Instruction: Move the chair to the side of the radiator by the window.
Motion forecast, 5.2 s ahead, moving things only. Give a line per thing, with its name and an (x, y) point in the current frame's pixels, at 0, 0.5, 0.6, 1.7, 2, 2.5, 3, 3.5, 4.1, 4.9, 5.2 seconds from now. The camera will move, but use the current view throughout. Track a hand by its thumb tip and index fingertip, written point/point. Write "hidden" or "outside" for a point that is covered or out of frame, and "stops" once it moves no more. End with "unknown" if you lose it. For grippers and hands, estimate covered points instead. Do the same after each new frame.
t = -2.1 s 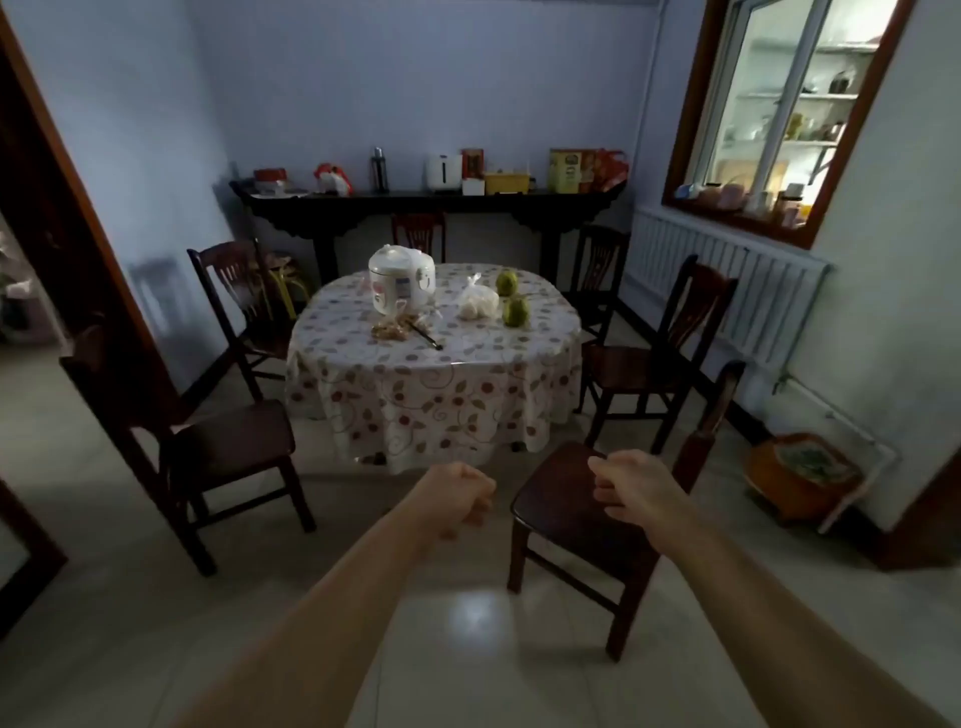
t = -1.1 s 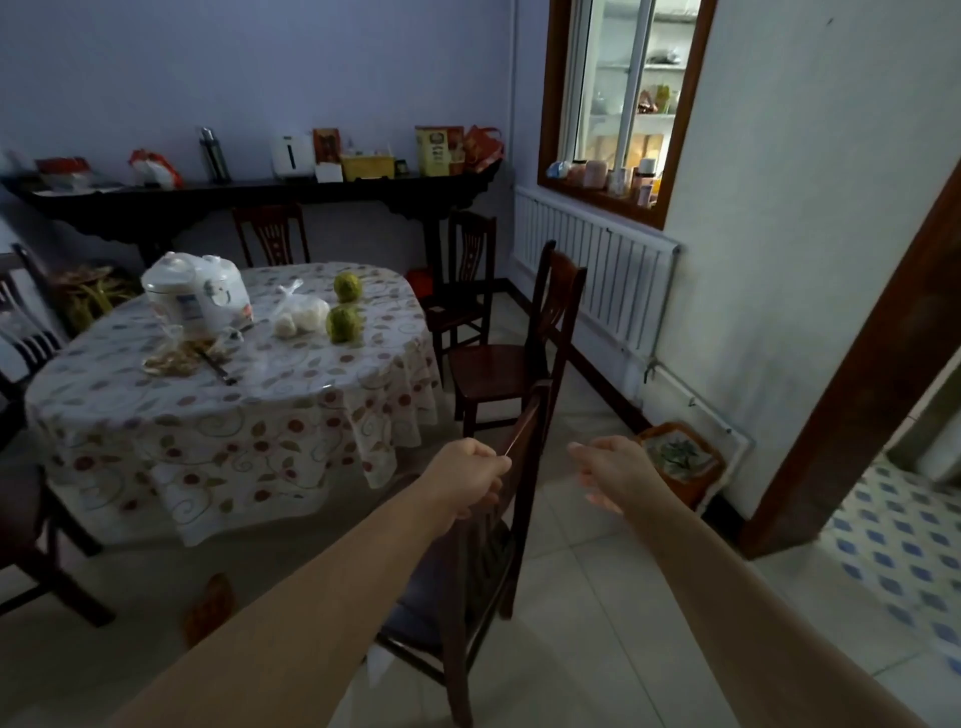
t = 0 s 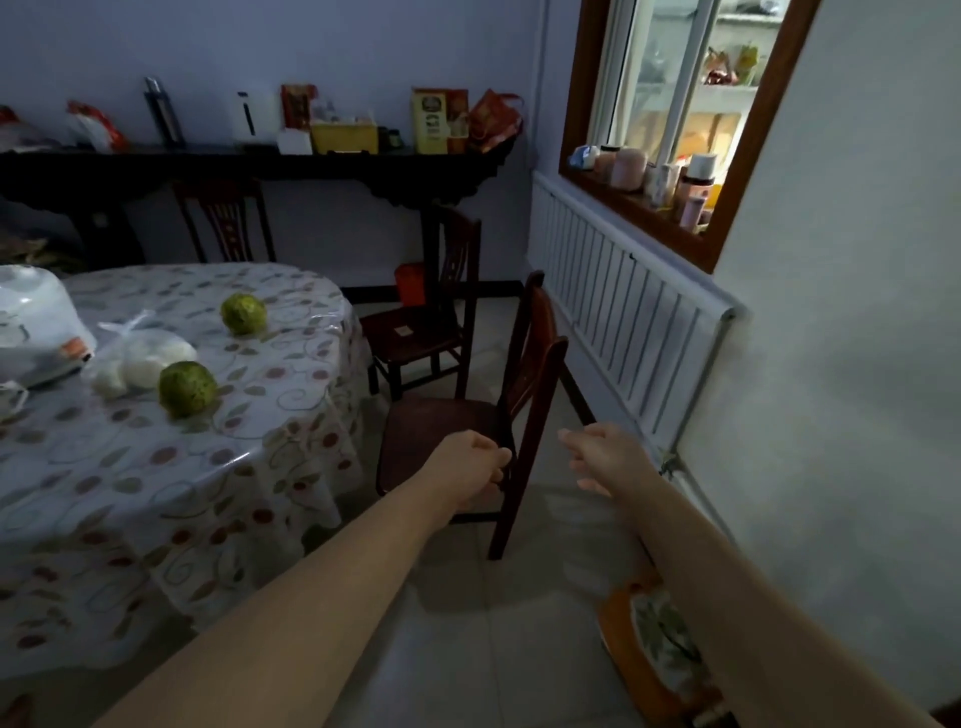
dark red wooden chair: (503, 413) (503, 413) (503, 413) (519, 424) (514, 400) (544, 359) (572, 353) (588, 358) (584, 360) (579, 357) (579, 349)
left hand: (507, 444)/(503, 445) (515, 325)/(507, 332) (522, 313)/(512, 319) (552, 307)/(531, 313) (538, 284)/(523, 293) (567, 256)/(554, 263) (604, 254)/(585, 259) (618, 254)/(600, 258) (625, 254)/(605, 262) (619, 254)/(607, 262) (607, 247)/(602, 256)
right hand: (558, 429)/(573, 433) (551, 318)/(559, 324) (553, 308)/(564, 317) (538, 325)/(535, 324) (531, 298)/(528, 296) (562, 270)/(558, 270) (599, 267)/(595, 266) (611, 268)/(608, 263) (622, 262)/(625, 271) (613, 270)/(623, 269) (605, 267)/(619, 261)

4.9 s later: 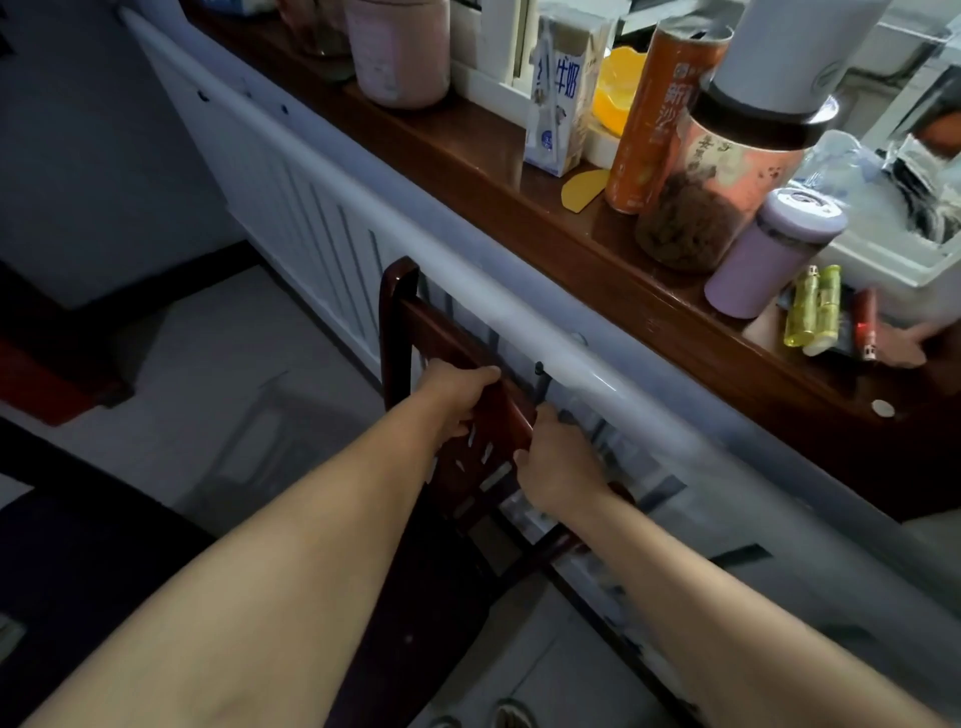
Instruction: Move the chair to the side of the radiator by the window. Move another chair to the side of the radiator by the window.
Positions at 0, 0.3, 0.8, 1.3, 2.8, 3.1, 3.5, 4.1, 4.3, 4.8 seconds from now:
dark red wooden chair: (455, 503) (452, 500) (447, 479) stops
dark wooden chair with a sticker on the seat: (83, 533) (83, 533) (83, 533) (83, 533) (84, 480) (95, 453) (174, 400) (300, 366) (313, 362) (331, 351)
left hand: (501, 367)/(462, 365) (473, 389)/(457, 391) (318, 515)/(305, 510) outside outside outside (20, 217)/(43, 232) (250, 186)/(249, 212) (269, 183)/(265, 208) (296, 165)/(288, 195)
right hand: (515, 444)/(532, 415) (503, 474)/(523, 418) (394, 558)/(422, 471) outside outside outside (3, 280)/(26, 271) (242, 248)/(244, 238) (265, 242)/(264, 230) (295, 227)/(301, 220)

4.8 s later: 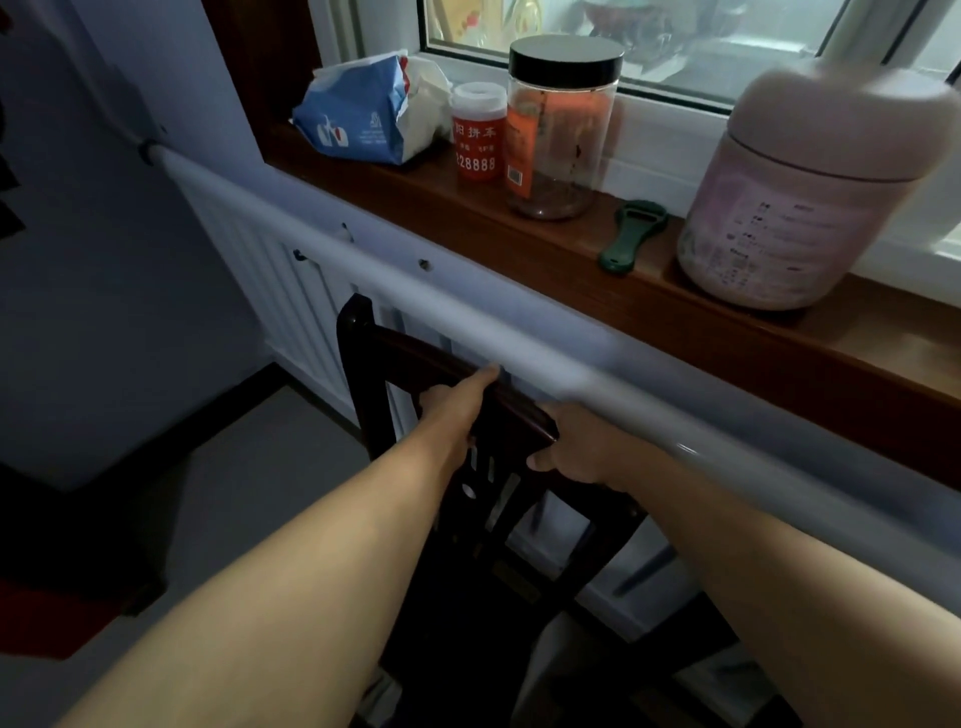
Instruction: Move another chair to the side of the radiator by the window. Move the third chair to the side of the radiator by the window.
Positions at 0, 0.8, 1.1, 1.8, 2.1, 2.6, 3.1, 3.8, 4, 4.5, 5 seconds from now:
dark wooden chair with a sticker on the seat: (480, 548) (377, 407) stops
left hand: (498, 359)/(456, 384) (375, 487)/(347, 487) (135, 646)/(146, 615) unknown
right hand: (524, 460)/(514, 437) (425, 547)/(472, 423) (245, 714)/(309, 541) unknown

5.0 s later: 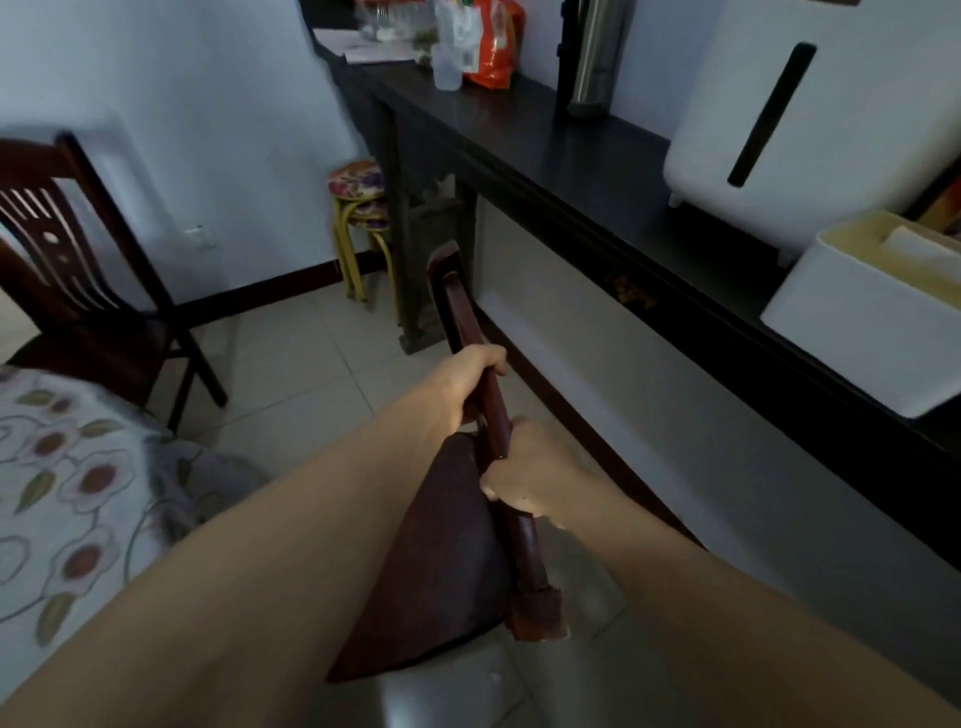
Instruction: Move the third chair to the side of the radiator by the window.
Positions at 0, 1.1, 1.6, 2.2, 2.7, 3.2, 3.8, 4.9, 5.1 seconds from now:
reddish-brown wooden chair: (478, 503) outside outside hidden hidden hidden hidden hidden hidden
left hand: (510, 374)/(505, 378) outside unknown
right hand: (487, 478)/(489, 447) outside unknown

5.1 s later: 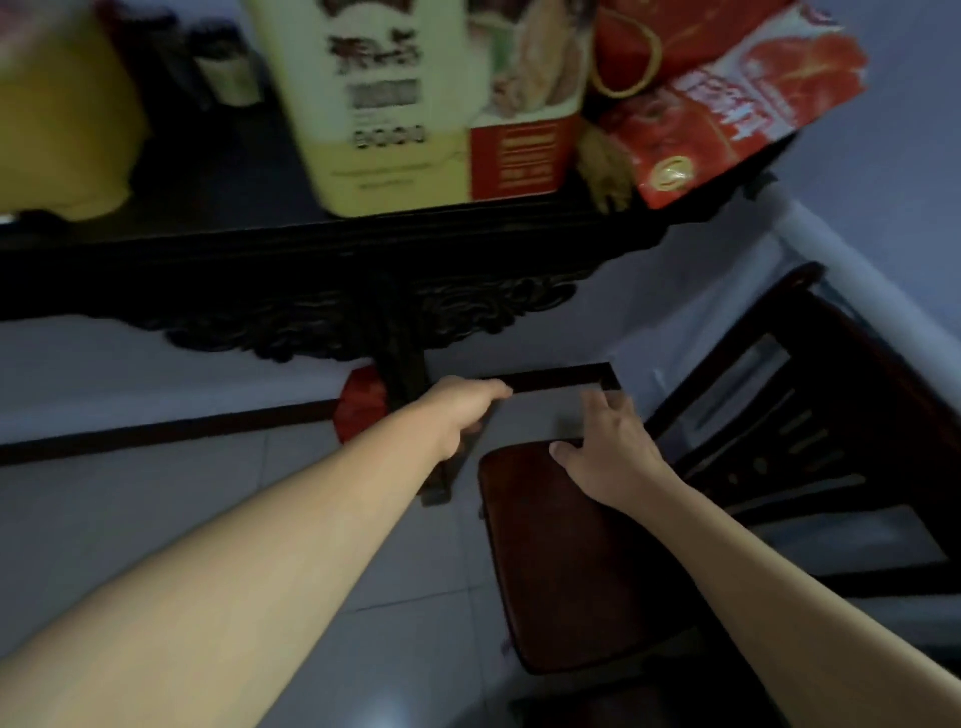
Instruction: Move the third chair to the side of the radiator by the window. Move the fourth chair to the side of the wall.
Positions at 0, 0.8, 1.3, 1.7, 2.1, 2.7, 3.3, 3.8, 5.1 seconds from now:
left hand: (512, 388)/(490, 390) outside outside outside outside unknown
right hand: (549, 437)/(579, 387) outside outside outside outside unknown

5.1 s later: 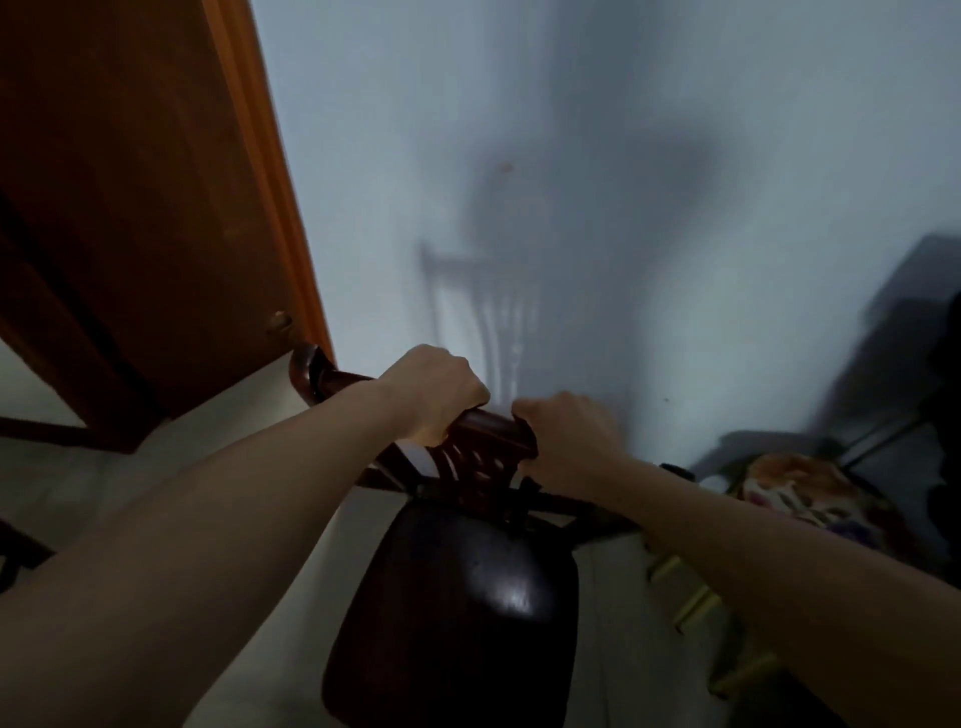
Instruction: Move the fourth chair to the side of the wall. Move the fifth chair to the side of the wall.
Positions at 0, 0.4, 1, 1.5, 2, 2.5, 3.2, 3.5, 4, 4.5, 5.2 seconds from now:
dark red wooden chair: (473, 510) (597, 501) (640, 516) (637, 500) (626, 483) (620, 467) (619, 467) (619, 467) (619, 467) hidden hidden
left hand: (445, 413)/(452, 408) (629, 392)/(637, 386) (715, 396)/(713, 391) (685, 368)/(683, 354) (657, 337)/(659, 329) (649, 316)/(665, 304) (651, 345)/(651, 312) (595, 352)/(585, 316) (331, 461)/(302, 397) outside outside
right hand: (524, 453)/(523, 431) (701, 413)/(698, 387) (769, 419)/(762, 395) (754, 387)/(751, 368) (724, 363)/(718, 350) (709, 344)/(711, 332) (704, 364)/(698, 325) (659, 371)/(647, 331) (426, 441)/(403, 377) (153, 497)/(113, 420) outside

